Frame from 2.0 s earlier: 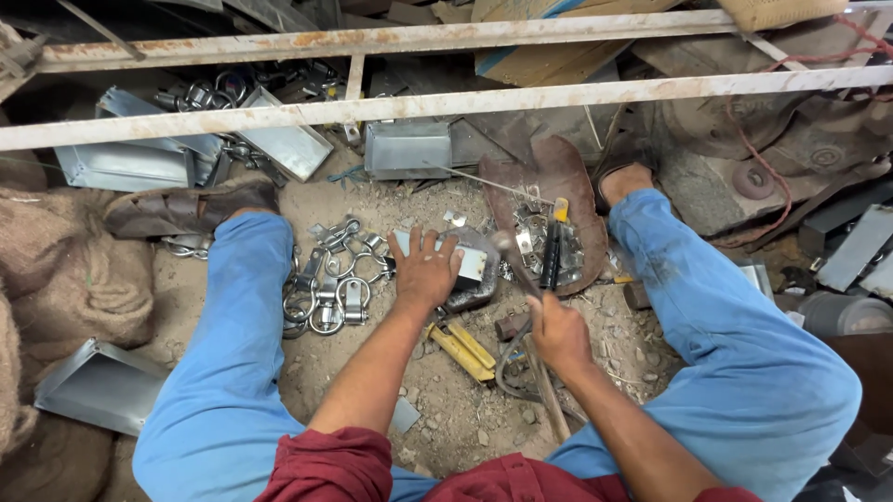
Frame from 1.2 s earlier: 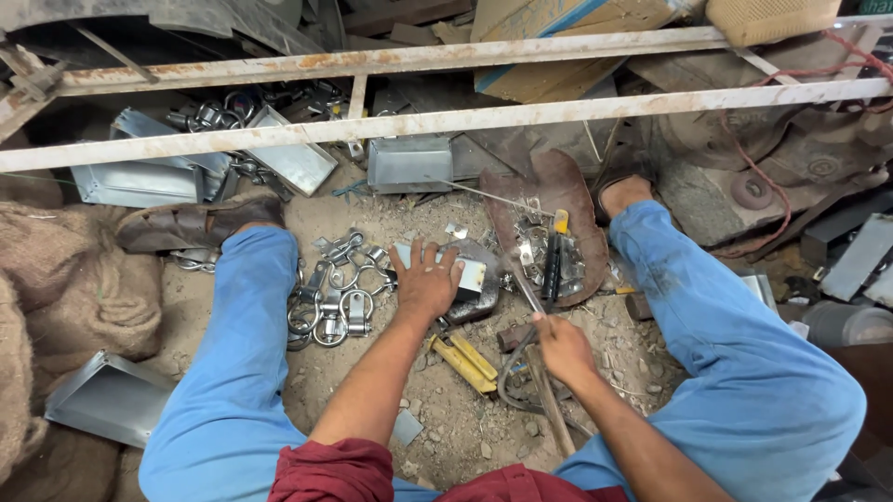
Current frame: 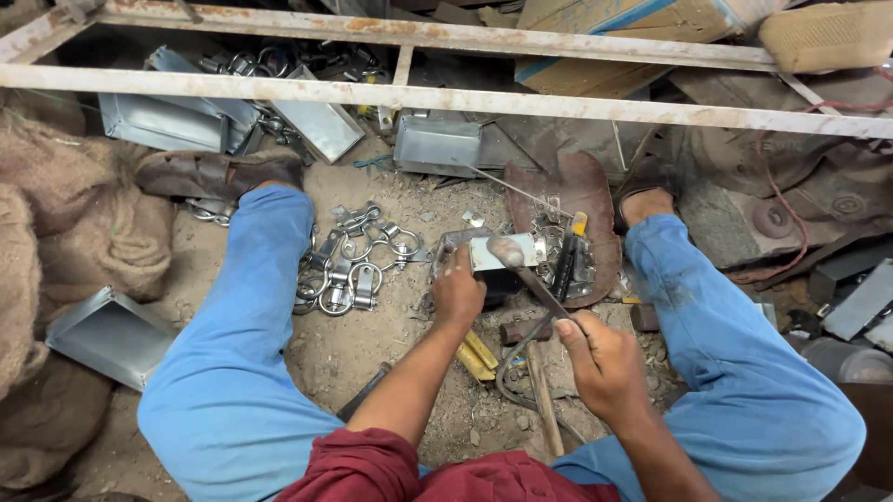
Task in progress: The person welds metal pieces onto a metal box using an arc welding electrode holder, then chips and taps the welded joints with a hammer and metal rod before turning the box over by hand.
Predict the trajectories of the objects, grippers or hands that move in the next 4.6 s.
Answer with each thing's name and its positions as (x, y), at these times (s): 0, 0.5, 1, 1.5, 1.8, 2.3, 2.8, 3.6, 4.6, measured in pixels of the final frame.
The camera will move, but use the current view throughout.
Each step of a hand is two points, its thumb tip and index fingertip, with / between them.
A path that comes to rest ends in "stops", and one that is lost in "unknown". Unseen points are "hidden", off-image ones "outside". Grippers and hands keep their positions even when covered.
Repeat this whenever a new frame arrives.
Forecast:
galvanized metal box: (494, 262) (498, 260) (501, 258) (467, 261) (465, 257) (464, 255) (464, 257) (502, 256) (514, 284)
ball-peen hammer with metal handle: (537, 289) (526, 282) (529, 285) (573, 284) (542, 298) (547, 286) (543, 281) (584, 277) (573, 275)
left hand: (477, 282)/(460, 241) (480, 280)/(463, 243) (478, 280)/(461, 242) (486, 255)/(495, 238) (481, 254)/(492, 243) (481, 256)/(492, 243) (480, 255)/(493, 241) (477, 238)/(495, 206) (485, 256)/(497, 237)
right hand: (566, 324)/(564, 330) (538, 312)/(546, 322) (544, 318)/(550, 335) (583, 317)/(579, 338) (553, 320)/(559, 340) (552, 314)/(558, 329) (552, 307)/(559, 328) (542, 326)/(585, 287) (530, 344)/(580, 272)

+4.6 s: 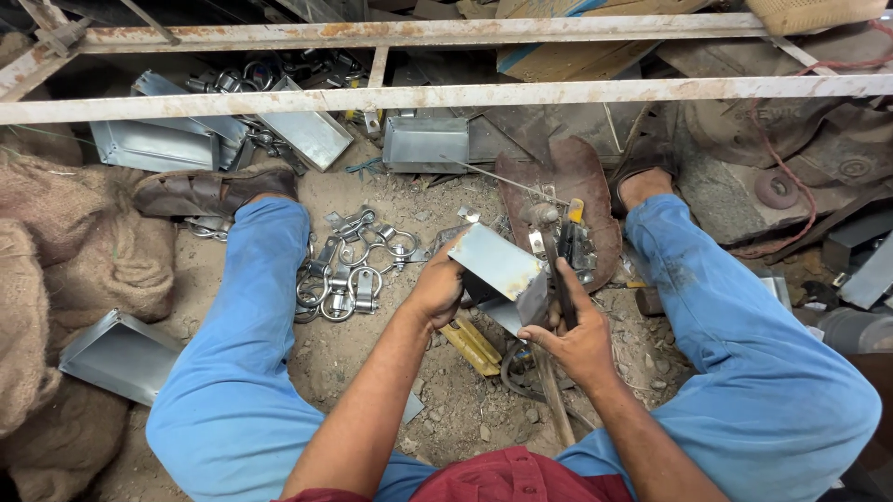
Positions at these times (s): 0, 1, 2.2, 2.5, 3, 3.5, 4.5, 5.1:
galvanized metal box: (500, 279) (447, 254) (450, 252) (449, 251) (448, 254) (448, 253) (449, 250) (473, 290)
ball-peen hammer with metal handle: (557, 265) (557, 256) (507, 262) (511, 260) (528, 252) (514, 257) (509, 288) (561, 265)
left hand: (470, 254)/(481, 234) (420, 267)/(412, 223) (423, 266)/(414, 225) (422, 265)/(414, 224) (421, 266)/(412, 224) (423, 266)/(413, 225) (422, 264)/(415, 224) (436, 279)/(447, 264)
right hand: (519, 337)/(563, 262) (558, 298)/(562, 261) (526, 306)/(516, 268) (527, 305)/(521, 268) (542, 299)/(536, 259) (528, 297)/(527, 254) (528, 331)/(525, 291) (549, 314)/(550, 290)

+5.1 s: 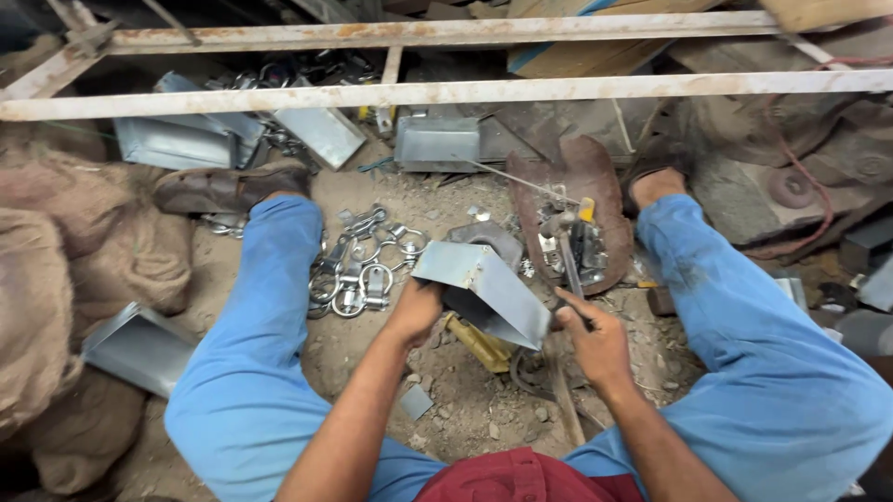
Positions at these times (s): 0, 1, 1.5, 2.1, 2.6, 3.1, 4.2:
galvanized metal box: (483, 290) (480, 304) (498, 294) (506, 296) (501, 300) (456, 284) (451, 278)
ball-peen hammer with metal handle: (571, 265) (550, 267) (580, 262) (573, 266) (571, 271) (538, 349) (446, 412)
left hand: (445, 278)/(457, 264) (455, 305)/(478, 304) (466, 299)/(482, 298) (467, 298)/(476, 311) (461, 300)/(473, 320) (425, 294)/(419, 295) (424, 281)/(425, 284)
right hand: (558, 314)/(560, 291) (524, 372)/(537, 308) (545, 337)/(550, 313) (565, 313)/(551, 315) (560, 309)/(543, 320) (534, 328)/(519, 336) (703, 275)/(635, 228)

